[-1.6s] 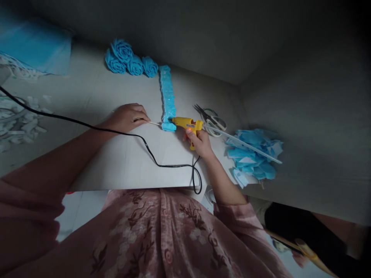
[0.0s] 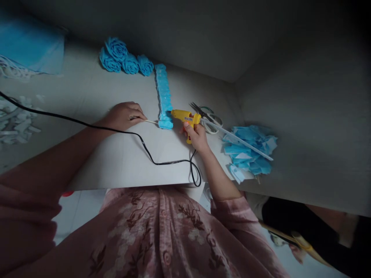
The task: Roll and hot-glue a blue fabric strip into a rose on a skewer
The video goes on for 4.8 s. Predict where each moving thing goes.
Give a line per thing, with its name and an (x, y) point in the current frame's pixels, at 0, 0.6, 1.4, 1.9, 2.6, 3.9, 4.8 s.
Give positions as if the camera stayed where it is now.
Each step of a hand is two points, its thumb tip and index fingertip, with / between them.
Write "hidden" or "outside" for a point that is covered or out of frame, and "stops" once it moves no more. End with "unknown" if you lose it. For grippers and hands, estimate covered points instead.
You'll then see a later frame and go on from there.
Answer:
yellow hot glue gun: (188, 117) (183, 117) (191, 117) (196, 116) (199, 115) (198, 115) (190, 120)

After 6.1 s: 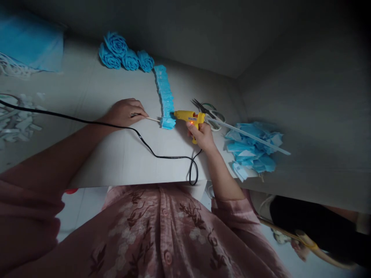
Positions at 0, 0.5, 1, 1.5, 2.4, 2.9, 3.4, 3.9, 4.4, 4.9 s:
yellow hot glue gun: (191, 117) (193, 118) (201, 113) (201, 114) (192, 116) (191, 115) (191, 116) (194, 116) (195, 116) (200, 113)
left hand: (145, 115)/(147, 118) (145, 115)/(147, 118) (144, 115)/(146, 118) (146, 119)/(148, 122) stops
right hand: (185, 120)/(189, 134) (186, 121)/(186, 132) (196, 116)/(192, 127) (194, 118)/(191, 125) (186, 118)/(187, 131) (184, 117)/(186, 132) (184, 117)/(187, 133) (188, 117)/(191, 133) (189, 119)/(193, 133) (195, 116)/(194, 130)

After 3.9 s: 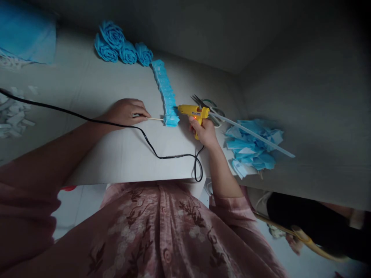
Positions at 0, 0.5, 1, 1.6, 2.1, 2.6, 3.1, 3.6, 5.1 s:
yellow hot glue gun: (195, 112) (196, 113) (201, 109) (202, 108) (202, 109) (200, 110) (195, 113) (190, 114) (193, 114)
left hand: (148, 117)/(149, 120) (147, 117)/(149, 119) (147, 115)/(149, 118) (146, 110)/(149, 111) (143, 115)/(144, 119) (145, 113)/(146, 118) stops
right hand: (188, 114)/(191, 130) (189, 115)/(193, 130) (195, 112)/(194, 127) (196, 112)/(194, 125) (195, 112)/(194, 126) (193, 113)/(192, 126) (190, 116)/(190, 129) (183, 117)/(186, 131) (186, 117)/(192, 132)

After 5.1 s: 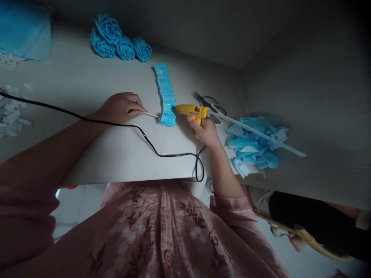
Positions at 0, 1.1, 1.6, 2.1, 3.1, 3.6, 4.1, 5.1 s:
yellow hot glue gun: (193, 112) (205, 106) (205, 106) (190, 111) (189, 112) (191, 112) (201, 108) (202, 107)
left hand: (144, 111)/(146, 115) (145, 108)/(143, 112) (145, 107)/(140, 113) (142, 108)/(142, 115) (143, 108)/(142, 113) (142, 108)/(142, 113) (142, 109)/(143, 112) (139, 108)/(137, 112)
right hand: (186, 115)/(192, 130) (197, 108)/(196, 122) (197, 108)/(195, 122) (183, 113)/(187, 128) (182, 114)/(185, 126) (183, 115)/(189, 128) (194, 111)/(194, 125) (194, 110)/(190, 124)

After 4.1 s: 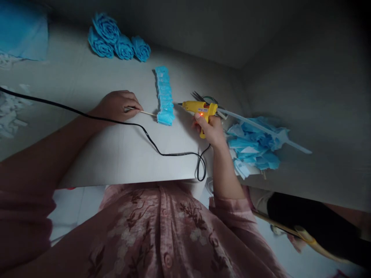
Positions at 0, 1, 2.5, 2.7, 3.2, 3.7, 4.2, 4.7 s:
yellow hot glue gun: (201, 108) (202, 107) (181, 113) (183, 113) (186, 114) (187, 115) (201, 107) (202, 107)
right hand: (194, 111)/(194, 125) (193, 111)/(190, 124) (175, 115)/(182, 129) (176, 115)/(183, 130) (180, 116)/(186, 130) (180, 117)/(184, 128) (196, 108)/(193, 122) (194, 107)/(191, 120)

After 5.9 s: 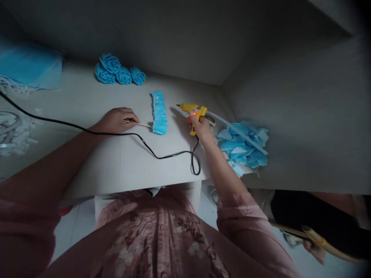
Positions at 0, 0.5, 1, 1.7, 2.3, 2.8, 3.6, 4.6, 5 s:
yellow hot glue gun: (194, 110) (191, 87) (190, 92) (188, 101) stops
right hand: (188, 107)/(190, 123) (187, 93)/(189, 96) unknown

